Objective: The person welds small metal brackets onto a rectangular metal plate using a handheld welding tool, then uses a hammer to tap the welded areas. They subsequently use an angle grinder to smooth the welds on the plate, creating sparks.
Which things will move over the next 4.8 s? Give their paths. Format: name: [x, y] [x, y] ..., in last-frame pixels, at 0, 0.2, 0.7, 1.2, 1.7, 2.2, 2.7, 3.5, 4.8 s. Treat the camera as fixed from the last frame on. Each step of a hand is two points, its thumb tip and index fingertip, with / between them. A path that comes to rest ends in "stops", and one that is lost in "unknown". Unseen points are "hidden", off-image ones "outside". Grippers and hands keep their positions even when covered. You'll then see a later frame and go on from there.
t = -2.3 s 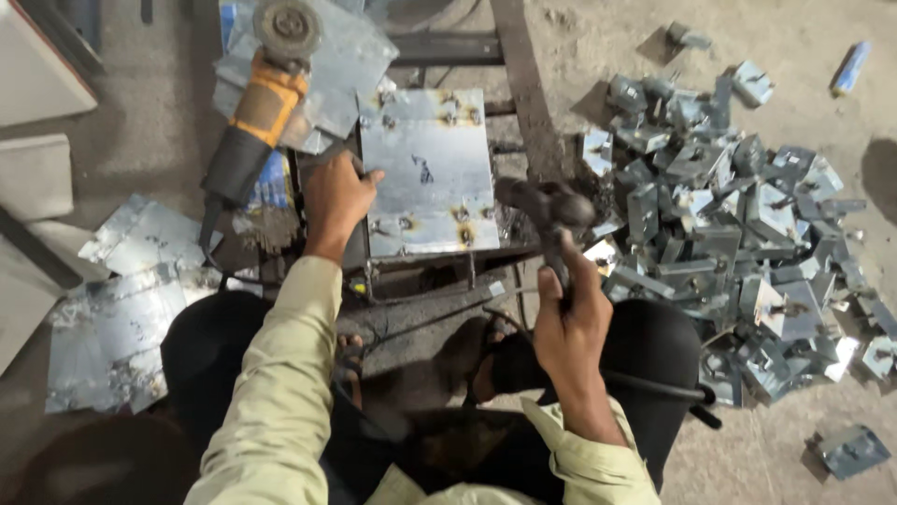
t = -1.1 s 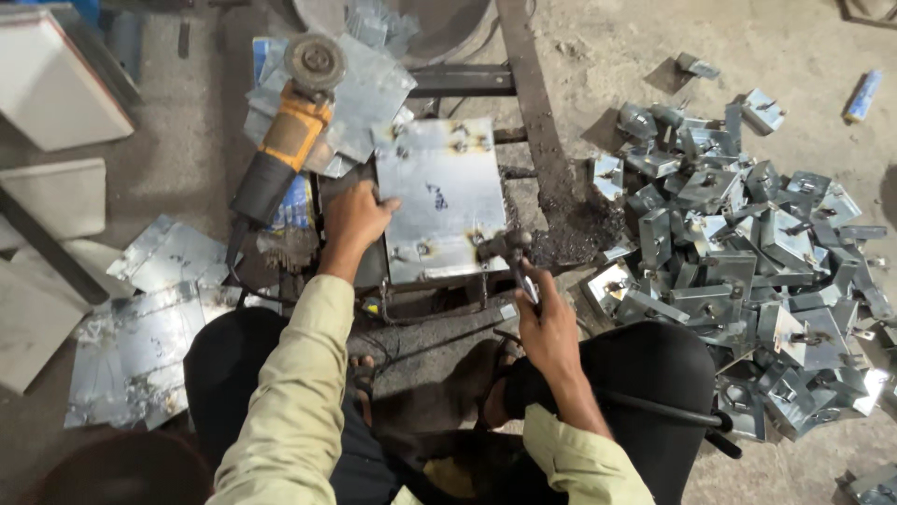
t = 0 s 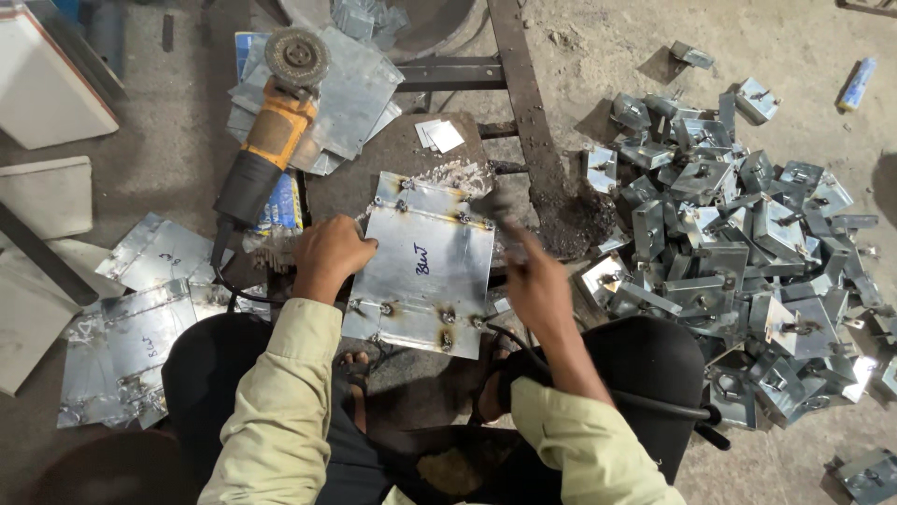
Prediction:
ball-peen hammer: [520, 250] [550, 232] [539, 212] [550, 265] [525, 257] [449, 220] [445, 215] [584, 210] [575, 219]
orange and black angle grinder: [275, 133] [275, 133] [275, 133] [275, 133] [275, 133] [275, 133] [275, 133] [264, 152] [530, 262]
left hand: [375, 244]/[356, 245] [376, 244]/[354, 244] [374, 256]/[355, 256] [372, 248]/[353, 248] [385, 252]/[353, 244] [390, 252]/[356, 235] [387, 251]/[359, 245] [242, 185]/[196, 170] [492, 380]/[478, 297]
right hand: [521, 247]/[525, 212] [530, 240]/[539, 206] [528, 228]/[533, 201] [547, 266]/[549, 241] [519, 263]/[526, 234] [448, 229]/[451, 199] [450, 216]/[454, 189] [575, 214]/[578, 194] [525, 261]/[515, 240]

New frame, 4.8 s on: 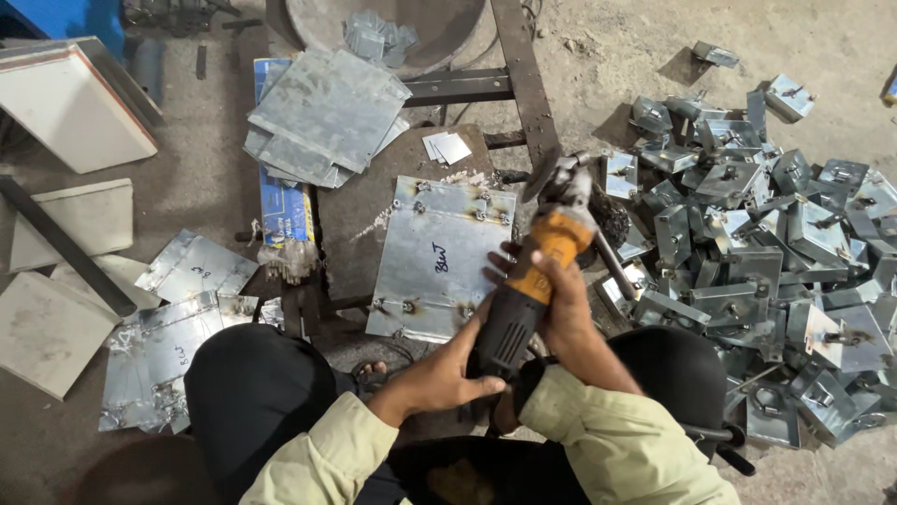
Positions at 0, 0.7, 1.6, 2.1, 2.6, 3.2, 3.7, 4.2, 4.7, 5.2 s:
orange and black angle grinder: [544, 264] [592, 236] [531, 214] [528, 215] [527, 215] [527, 212] [525, 212] [551, 196] [533, 219] [530, 214]
left hand: [503, 380]/[490, 298] [452, 283]/[454, 259] [452, 270]/[454, 264] [454, 270]/[454, 268] [451, 272]/[455, 270] [452, 274]/[455, 273] [451, 277]/[454, 275] [452, 280]/[455, 271] [446, 277]/[454, 267] [457, 277]/[456, 277]
right hand: [535, 261]/[527, 241] [563, 236]/[599, 203] [513, 234]/[540, 192] [501, 236]/[539, 190] [496, 232]/[539, 196] [503, 232]/[538, 194] [502, 234]/[536, 193] [523, 219]/[558, 178] [516, 238]/[545, 197] [509, 230]/[541, 197]

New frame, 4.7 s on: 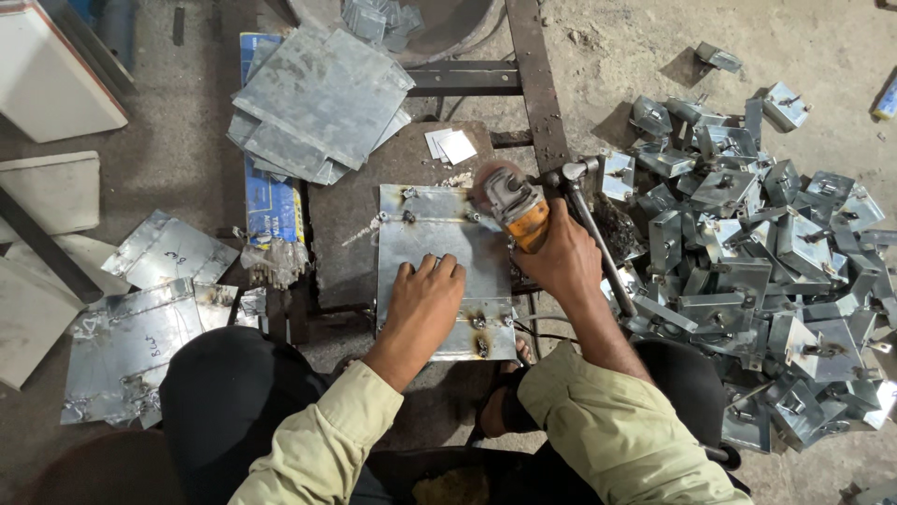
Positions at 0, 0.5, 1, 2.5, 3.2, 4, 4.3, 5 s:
right hand: [518, 251]/[550, 210] [512, 243]/[547, 210] [503, 241]/[536, 211] [501, 240]/[537, 216] [498, 240]/[531, 211] [497, 246]/[526, 214] [501, 256]/[531, 225] [497, 252]/[526, 218]

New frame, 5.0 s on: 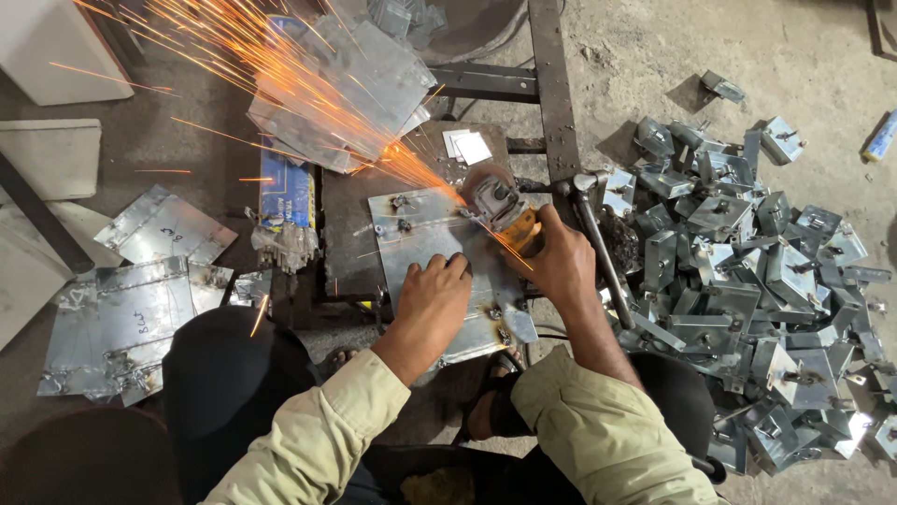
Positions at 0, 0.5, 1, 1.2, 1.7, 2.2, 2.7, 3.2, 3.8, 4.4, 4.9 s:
orange and black angle grinder: [524, 236] [518, 233] [515, 233] [515, 233] [507, 227] [504, 231] [502, 229] [505, 228] [518, 219] stops
right hand: [504, 254]/[536, 222] [499, 254]/[531, 221] [493, 250]/[526, 216] [495, 252]/[528, 218] [487, 247]/[520, 214] [487, 251]/[519, 216] [484, 249]/[517, 214] [484, 247]/[518, 217] [498, 237]/[533, 207] [493, 242]/[530, 211] [494, 242]/[531, 215]

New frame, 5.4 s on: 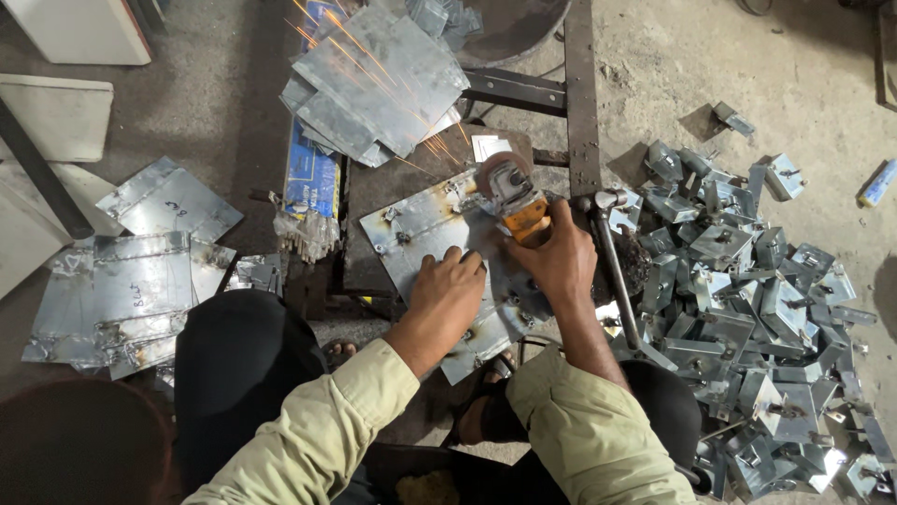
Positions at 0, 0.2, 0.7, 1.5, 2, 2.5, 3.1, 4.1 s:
welded rectangular metal plate with marker writing: [455, 269] [455, 268] [455, 267] [445, 243] [435, 196] [438, 205] stops
orange and black angle grinder: [531, 223] [530, 221] [515, 230] [608, 231] [573, 243] [555, 240] [546, 254] [547, 254]
left hand: [469, 287]/[472, 286] [468, 288]/[471, 287] [466, 293]/[467, 296] [471, 344]/[494, 266] [488, 265]/[481, 248] [478, 254]/[473, 232] [447, 253]/[450, 224] [451, 249]/[454, 231]
right hand: [506, 241]/[547, 219] [505, 241]/[545, 219] [498, 251]/[528, 214] [579, 242]/[627, 221] [555, 261]/[591, 234] [539, 261]/[576, 222] [530, 275]/[564, 244] [529, 275]/[567, 243]

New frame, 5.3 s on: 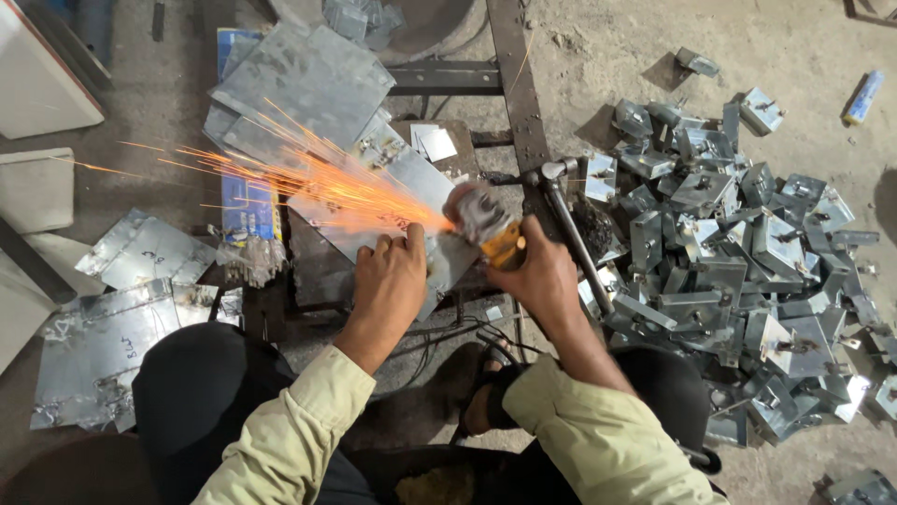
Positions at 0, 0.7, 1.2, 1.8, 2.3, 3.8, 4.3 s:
orange and black angle grinder: [505, 248] [511, 239] [519, 262] [512, 261] [513, 261] [466, 294] [454, 303]
left hand: [414, 259]/[411, 241] [412, 259]/[412, 243] [399, 258]/[395, 229] [367, 235]/[348, 214] [309, 216]/[284, 199] [206, 167]/[162, 141] [203, 168]/[155, 146]
right hand: [491, 267]/[520, 232] [497, 261]/[527, 224] [503, 285]/[534, 248] [498, 288]/[530, 244] [497, 289]/[526, 244] [454, 318]/[477, 267] [447, 331]/[465, 281]

